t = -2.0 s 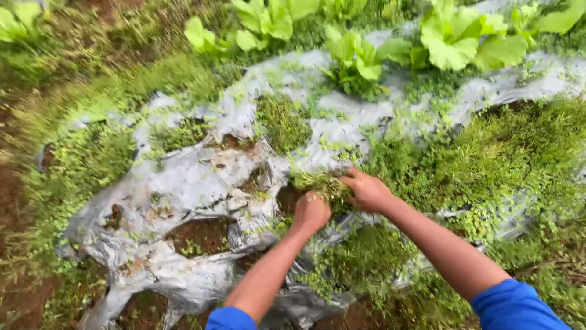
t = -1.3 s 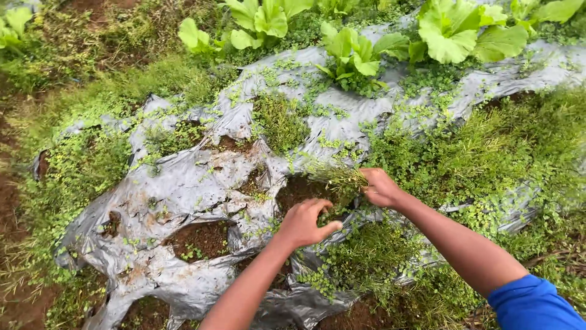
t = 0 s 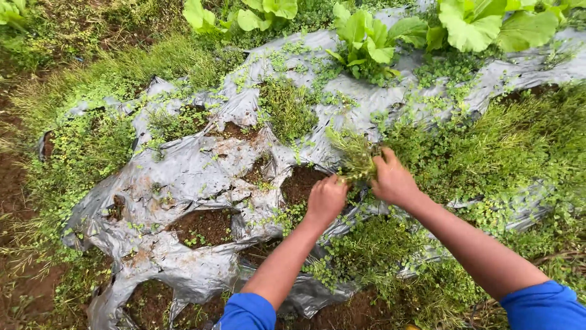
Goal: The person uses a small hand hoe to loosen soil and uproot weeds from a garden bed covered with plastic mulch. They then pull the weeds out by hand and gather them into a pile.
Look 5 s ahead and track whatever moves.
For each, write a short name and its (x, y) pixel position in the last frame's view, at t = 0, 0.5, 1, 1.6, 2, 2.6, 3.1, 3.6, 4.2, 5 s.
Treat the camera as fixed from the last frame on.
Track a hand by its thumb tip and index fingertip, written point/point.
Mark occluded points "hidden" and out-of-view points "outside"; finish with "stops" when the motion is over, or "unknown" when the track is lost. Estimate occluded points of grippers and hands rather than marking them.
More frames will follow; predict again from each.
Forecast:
large bunch of green weeds: (355, 156) (356, 156) (388, 120) (365, 155) (352, 167) (325, 191) (326, 195) (315, 197) (312, 195) (330, 178)
left hand: (346, 188)/(341, 186) (336, 193)/(335, 194) (330, 199)/(327, 195) (319, 199)/(321, 191) (320, 207)/(318, 207) (301, 186)/(300, 194) (306, 216)/(307, 216) (293, 193)/(293, 204) (309, 230)/(299, 214) (281, 203)/(288, 198)
right hand: (374, 185)/(375, 162) (376, 182)/(374, 164) (389, 153)/(389, 131) (384, 180)/(377, 162) (375, 191)/(372, 176) (360, 202)/(344, 194) (365, 205)/(346, 202) (341, 214)/(331, 195) (340, 210)/(341, 203) (347, 195)/(344, 195)

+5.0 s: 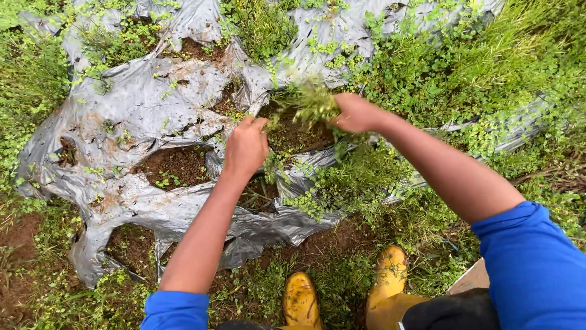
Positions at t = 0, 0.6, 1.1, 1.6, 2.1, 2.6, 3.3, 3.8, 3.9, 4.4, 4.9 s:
large bunch of green weeds: (311, 103) (277, 153) (275, 129) (277, 141) (282, 103) (286, 126) (299, 145) (278, 176) (279, 174) (297, 106) (272, 129)
small tuft of leafy weeds: (268, 126) (226, 129) (233, 142) (262, 164) (255, 162) (253, 141) (250, 158) (175, 153) (182, 162) (211, 158) (237, 155)
left hand: (256, 134)/(265, 127) (229, 125)/(226, 133) (237, 138)/(239, 133) (278, 179)/(268, 166) (247, 165)/(251, 161) (269, 164)/(261, 140) (242, 158)/(253, 152) (178, 151)/(183, 152) (188, 159)/(188, 162) (244, 162)/(248, 147) (242, 151)/(242, 148)
right hand: (330, 121)/(327, 121) (311, 153)/(290, 143) (300, 143)/(285, 133) (308, 144)/(285, 131) (317, 119)/(290, 103) (321, 125)/(298, 113) (322, 149)/(308, 138) (311, 171)/(303, 162) (311, 173)/(302, 158) (313, 129)/(303, 118) (299, 147)/(288, 134)

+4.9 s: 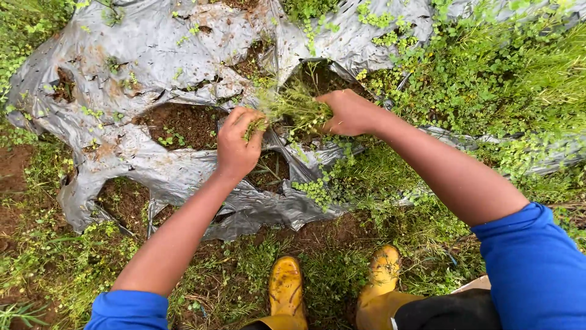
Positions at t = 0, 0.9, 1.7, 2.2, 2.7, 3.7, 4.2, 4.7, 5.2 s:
large bunch of green weeds: (298, 105) (323, 77) (310, 174) (317, 103) (363, 173) (387, 185) (358, 179) (335, 198) (370, 166)
small tuft of leafy weeds: (255, 126) (291, 156) (253, 122) (273, 180) (282, 198) (308, 194) (321, 192) (320, 198) (318, 204)
left hand: (261, 123)/(262, 120) (289, 156)/(298, 138) (257, 119)/(257, 126) (259, 177)/(263, 172) (283, 198)/(274, 208) (315, 195)/(319, 183) (311, 189)/(312, 189) (304, 194)/(303, 193) (310, 200)/(310, 200)
right hand: (325, 131)/(314, 114) (339, 104)/(334, 98) (339, 157)/(315, 151) (343, 133)/(322, 119) (404, 184)/(386, 161) (420, 196)/(401, 178) (385, 191)/(377, 163) (362, 193)/(352, 179) (384, 192)/(369, 176)

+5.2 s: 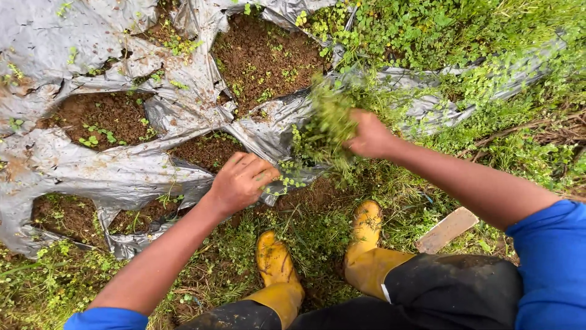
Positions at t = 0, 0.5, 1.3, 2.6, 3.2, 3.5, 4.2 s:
large bunch of green weeds: (331, 124) (296, 154) (321, 132) (327, 143) (327, 134) (329, 129) (342, 132)
small tuft of leafy weeds: (282, 176) (247, 181) (278, 169) (293, 186) (309, 204) hidden hidden
left hand: (272, 174)/(274, 173) (248, 167)/(249, 164) (270, 170)/(271, 163) (288, 174)/(287, 173) (303, 191)/(308, 194) (306, 151)/(308, 145) (308, 141)/(308, 138)
right hand: (350, 149)/(333, 135) (325, 152)/(313, 138) (343, 146)/(323, 135) (357, 139)/(345, 123) (351, 144)/(353, 133) (352, 135)/(350, 112) (363, 153)/(363, 134)

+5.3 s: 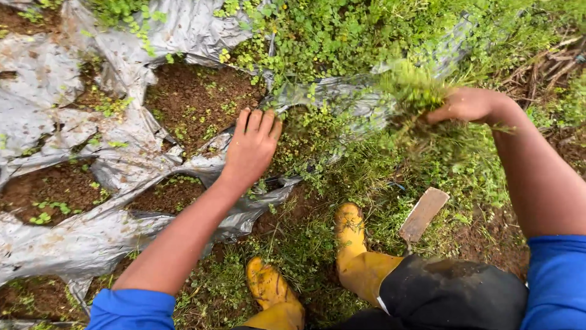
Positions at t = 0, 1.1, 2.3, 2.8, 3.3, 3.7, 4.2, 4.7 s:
small handful of thin weeds: hidden (318, 151) (306, 133) (309, 141) (304, 147) (319, 128) (326, 141) (322, 140)
left hand: (273, 132)/(277, 121) (260, 137)/(262, 130) (252, 158)/(253, 152) (260, 179)/(264, 169) (276, 190)/(278, 184) (291, 179)/(292, 161) (301, 161)/(300, 162) (306, 171)/(310, 156)
right hand: (427, 115)/(427, 118) (322, 148)/(337, 156) (310, 148)/(313, 131) (324, 151)/(323, 151) (316, 150)/(328, 153) (321, 131)/(323, 139) (342, 153)/(330, 136) (339, 144)/(331, 144)

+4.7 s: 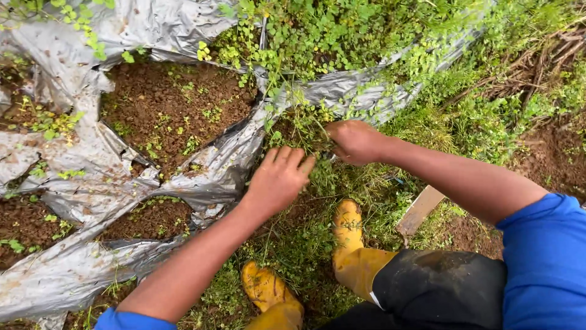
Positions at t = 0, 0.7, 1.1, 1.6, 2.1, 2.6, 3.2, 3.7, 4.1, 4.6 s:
small handful of thin weeds: (320, 138) (341, 128) (313, 121) (322, 125) (308, 130) (304, 136) (284, 146) (289, 157) (281, 154) (340, 176)
left hand: (305, 175)/(309, 159) (319, 164)/(319, 165) (296, 165)/(296, 166) (277, 153)/(283, 140) (275, 152)/(274, 151) (291, 180)/(289, 174) (307, 247)/(304, 244) (291, 243)/(286, 231) (278, 210)/(272, 206) (303, 186)/(305, 179)
right hand: (340, 143)/(331, 142) (355, 137)/(342, 119) (335, 125)/(324, 117) (342, 119)/(327, 114) (324, 133)/(319, 129) (327, 149)/(313, 140) (294, 164)/(287, 139) (305, 166)/(296, 150) (300, 153)/(301, 153) (345, 189)/(343, 174)

